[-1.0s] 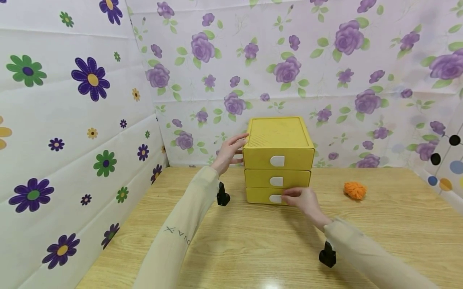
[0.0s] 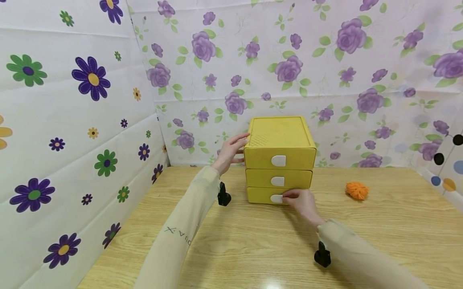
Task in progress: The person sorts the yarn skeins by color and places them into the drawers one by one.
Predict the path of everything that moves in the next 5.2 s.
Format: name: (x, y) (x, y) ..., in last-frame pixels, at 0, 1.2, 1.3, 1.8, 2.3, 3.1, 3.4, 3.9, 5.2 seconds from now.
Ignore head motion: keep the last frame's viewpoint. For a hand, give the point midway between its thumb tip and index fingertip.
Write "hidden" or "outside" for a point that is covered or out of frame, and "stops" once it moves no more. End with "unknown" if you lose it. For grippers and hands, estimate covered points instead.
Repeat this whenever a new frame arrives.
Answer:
yellow bottom drawer with white handle: (277, 197) (278, 204) (278, 204) (278, 210) (278, 213) (279, 217) stops
right hand: (279, 196) (280, 205) (280, 206) (280, 211) (280, 215) (281, 217) (282, 217) (294, 217) (350, 184)

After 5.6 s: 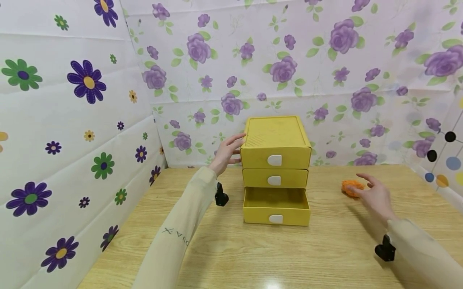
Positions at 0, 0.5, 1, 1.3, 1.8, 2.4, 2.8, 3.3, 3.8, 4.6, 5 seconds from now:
orange yarn skein: (352, 188) (352, 188) (352, 188) (352, 187) (353, 187) (346, 188) (340, 189) (327, 188) (308, 190) (283, 192) (281, 192)
right hand: (347, 178) (344, 180) (342, 183) (343, 184) (345, 185) (340, 187) (334, 186) (323, 185) (306, 188) (280, 191) (278, 191)

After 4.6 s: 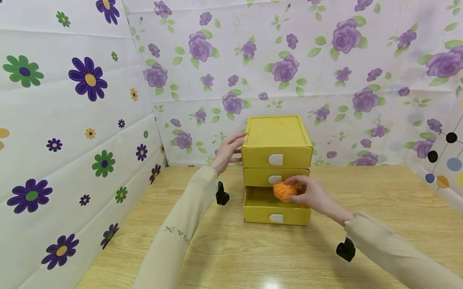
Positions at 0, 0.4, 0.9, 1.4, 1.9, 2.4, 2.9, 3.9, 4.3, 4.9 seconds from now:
orange yarn skein: (284, 191) (282, 191) (281, 193) (285, 205) (285, 205) (285, 205) (285, 205) (284, 201) (285, 197) hidden
right hand: (281, 190) (279, 190) (279, 191) (281, 191) (280, 201) (280, 211) (280, 215) (277, 211) (277, 207) unknown

